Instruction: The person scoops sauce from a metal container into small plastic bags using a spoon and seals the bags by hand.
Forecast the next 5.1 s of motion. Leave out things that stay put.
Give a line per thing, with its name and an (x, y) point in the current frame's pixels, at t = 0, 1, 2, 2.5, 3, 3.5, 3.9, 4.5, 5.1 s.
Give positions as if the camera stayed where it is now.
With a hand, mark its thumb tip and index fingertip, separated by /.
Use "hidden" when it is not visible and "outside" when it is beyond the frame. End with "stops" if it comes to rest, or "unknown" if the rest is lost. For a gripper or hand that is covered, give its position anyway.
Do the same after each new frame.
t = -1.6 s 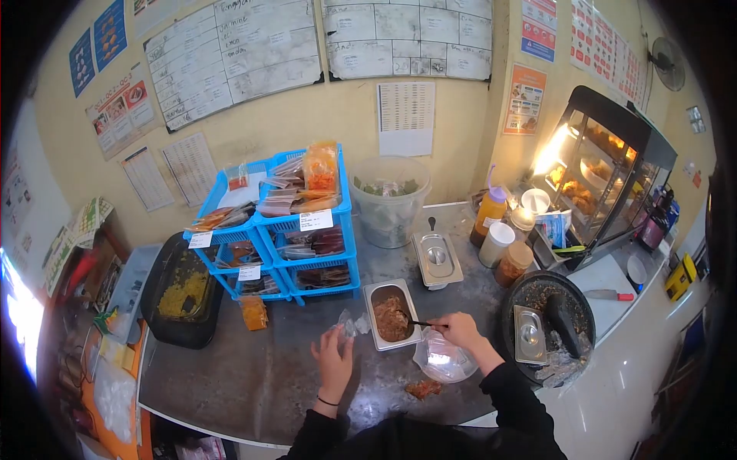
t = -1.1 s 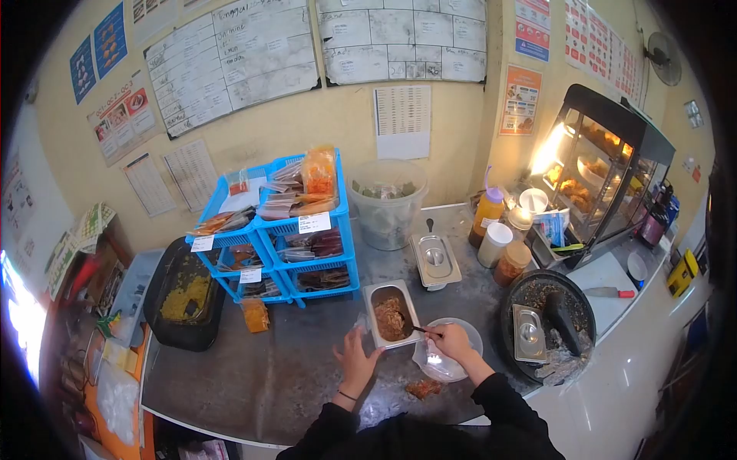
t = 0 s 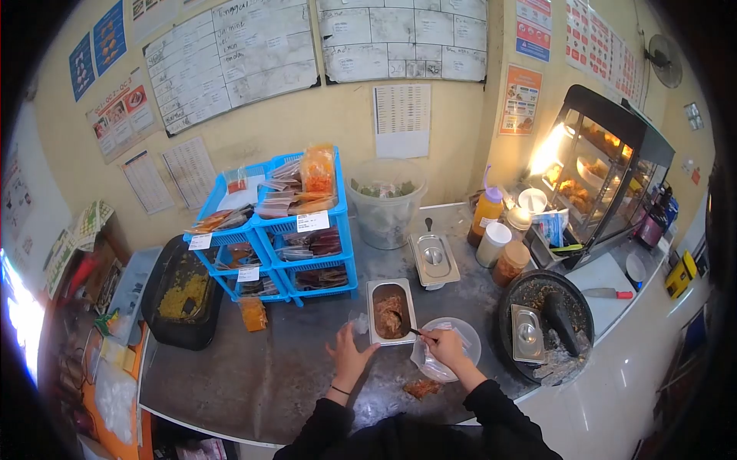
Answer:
black spoon: (415, 331) (431, 330) (432, 320) (403, 320) (384, 325) (385, 323) (382, 320) (393, 307) (392, 328)
small clear zip bag: (351, 327) (385, 331) (389, 320) (389, 309) (393, 307) (397, 306) (397, 305) (381, 310) (350, 325)
left hand: (378, 346)/(350, 325) (383, 343)/(386, 341) (386, 321)/(393, 320) (390, 311)/(392, 312) (395, 309)/(392, 311) (394, 311)/(400, 306) (398, 309)/(397, 310) (378, 311)/(380, 309) (348, 326)/(346, 323)
right hand: (423, 338)/(421, 333) (432, 331)/(432, 329) (442, 332)/(430, 318) (446, 328)/(435, 315) (446, 323)/(437, 313) (446, 322)/(439, 312) (445, 321)/(440, 310) (441, 313)/(439, 302) (410, 331)/(410, 327)

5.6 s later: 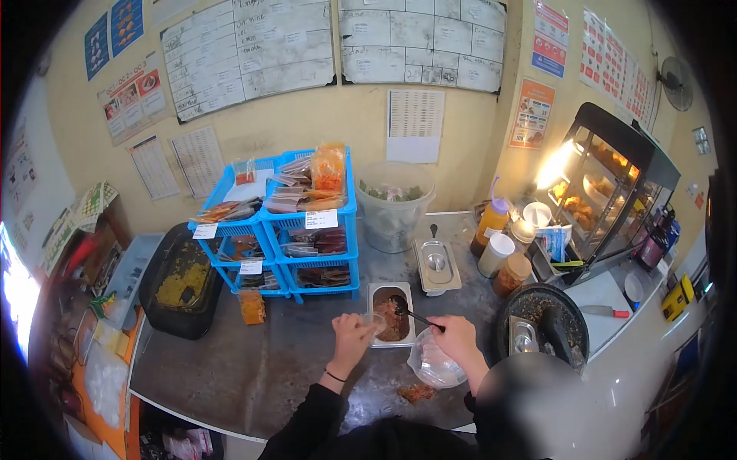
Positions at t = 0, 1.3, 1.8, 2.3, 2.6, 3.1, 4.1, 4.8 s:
black spoon: (416, 316) (415, 337) stops
small clear zip bag: (373, 324) (368, 336) (375, 352) (393, 371) (398, 370) (400, 373) (409, 416) (409, 398)
left hand: (375, 330)/(375, 328) (356, 346)/(359, 334) (367, 353)/(368, 337) (384, 363)/(390, 361) (401, 378)/(400, 369) (398, 381)/(400, 371) (406, 410)/(408, 409) (391, 386)/(390, 377)
right hand: (434, 328)/(429, 320) (386, 339)/(381, 338) (384, 354)/(387, 346) (399, 351)/(396, 345) (396, 349)/(394, 346) (414, 360)/(413, 361) (415, 416)/(419, 410) (439, 362)/(445, 355)

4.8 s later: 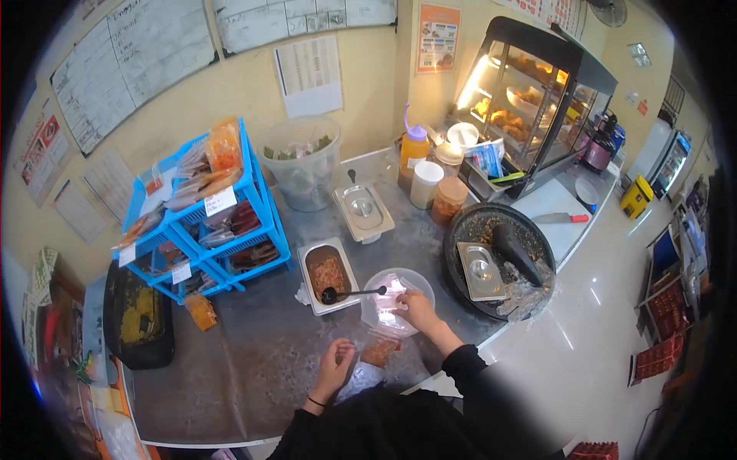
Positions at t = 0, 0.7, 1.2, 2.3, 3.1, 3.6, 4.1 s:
small clear zip bag: (395, 299) (380, 341) (336, 335) (347, 335) (341, 322) (343, 325) (339, 357)
left hand: (352, 351)/(347, 342) (366, 346)/(373, 348) (347, 345)/(341, 355) (351, 352)/(348, 350) (337, 340)/(343, 335) (337, 336)/(321, 331) (336, 362)/(333, 354)
right hand: (394, 310)/(398, 302) (387, 326)/(380, 329) (348, 361)/(347, 348) (352, 351)/(360, 349) (358, 329)/(352, 330) (351, 342)/(355, 338) (349, 361)/(348, 357)

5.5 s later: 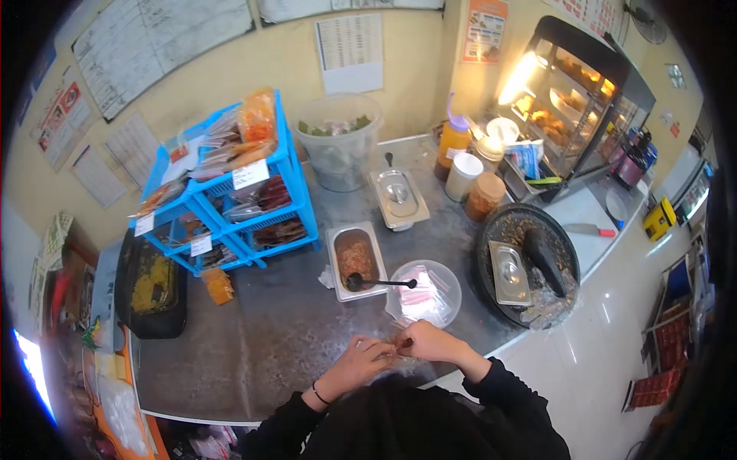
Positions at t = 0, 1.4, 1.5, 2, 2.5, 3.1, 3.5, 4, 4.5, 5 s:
black spoon: (381, 282) (371, 271) (364, 274) (362, 255) (356, 265) (362, 286) (377, 280) (387, 273) (383, 274) (376, 276)
small clear zip bag: (395, 348) (317, 288) (317, 287) (316, 289) (327, 293) (326, 293) (322, 293) (334, 320) (340, 287) (342, 284)
left hand: (390, 369)/(393, 360) (342, 300)/(318, 285) (343, 300)/(319, 285) (342, 300)/(317, 286) (343, 302)/(330, 292) (342, 301)/(330, 292) (337, 300)/(326, 292) (331, 321)/(332, 314) (344, 299)/(346, 299) (343, 290)/(348, 288)
right hand: (400, 354)/(399, 348) (389, 261)/(391, 263) (380, 267)/(382, 267) (374, 268)/(378, 266) (371, 274)/(375, 273) (382, 285)/(381, 282) (391, 281)/(384, 277) (405, 279)/(399, 275) (402, 276)/(398, 270) (404, 283)/(395, 278)

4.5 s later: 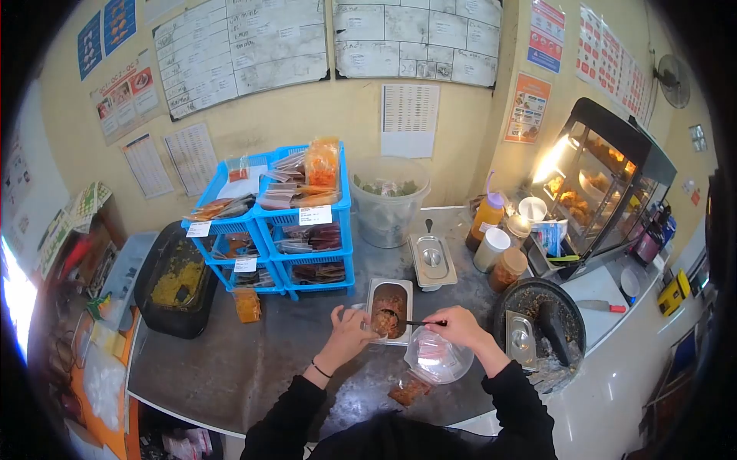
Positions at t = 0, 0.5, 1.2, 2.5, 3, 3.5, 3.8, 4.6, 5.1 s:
black spoon: (412, 323) (408, 323) (415, 303) (411, 323) (413, 323) (411, 305) (405, 320) (396, 327) (396, 323)
small clear zip bag: (372, 329) (376, 326) (364, 314) (353, 333) (362, 330) (364, 330) (368, 324) stops
left hand: (373, 340)/(375, 339) (375, 331)/(380, 330) (363, 322)/(366, 319) (349, 337)/(350, 333) (358, 335)/(358, 331) (359, 335)/(362, 330) (364, 334)/(370, 331) stops
right hand: (429, 327)/(426, 322) (430, 332)/(424, 327) (434, 317)/(432, 311) (425, 328)/(424, 324) (423, 330)/(422, 326) (423, 311)/(423, 306) (424, 328)/(422, 322) (420, 338)/(419, 336) (418, 338)/(415, 333)

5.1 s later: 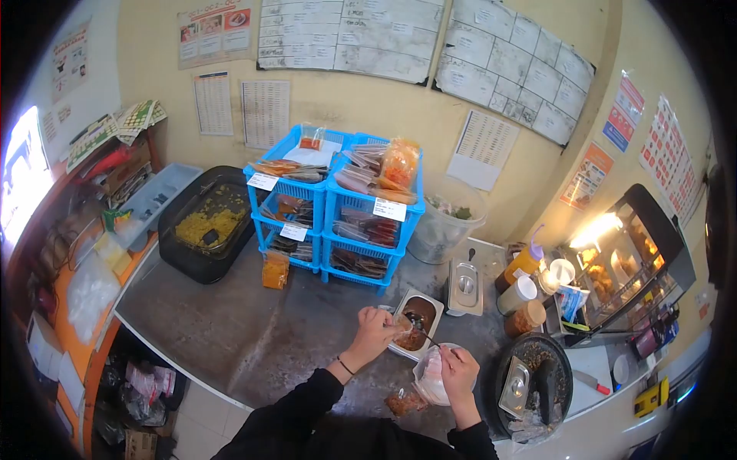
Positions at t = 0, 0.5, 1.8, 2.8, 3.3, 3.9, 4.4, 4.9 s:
black spoon: (426, 335) (439, 326) (438, 333) (450, 352) stops
small clear zip bag: (400, 327) (399, 325) (398, 326) (389, 346) (379, 366) (390, 371) (401, 374) (409, 375)
left hand: (396, 332)/(400, 331) (395, 331)/(395, 329) (396, 334)/(397, 328) (377, 354)/(383, 343) (371, 359)/(374, 344) (381, 359)/(390, 370) (387, 365)/(401, 372) (413, 389)/(417, 379)
right hand: (442, 354)/(442, 348) (447, 342)/(449, 339) (447, 348)/(445, 344) (402, 346)/(394, 343) (389, 363)/(393, 362) (398, 349)/(400, 346) (417, 357)/(417, 357) (425, 368)/(424, 366)

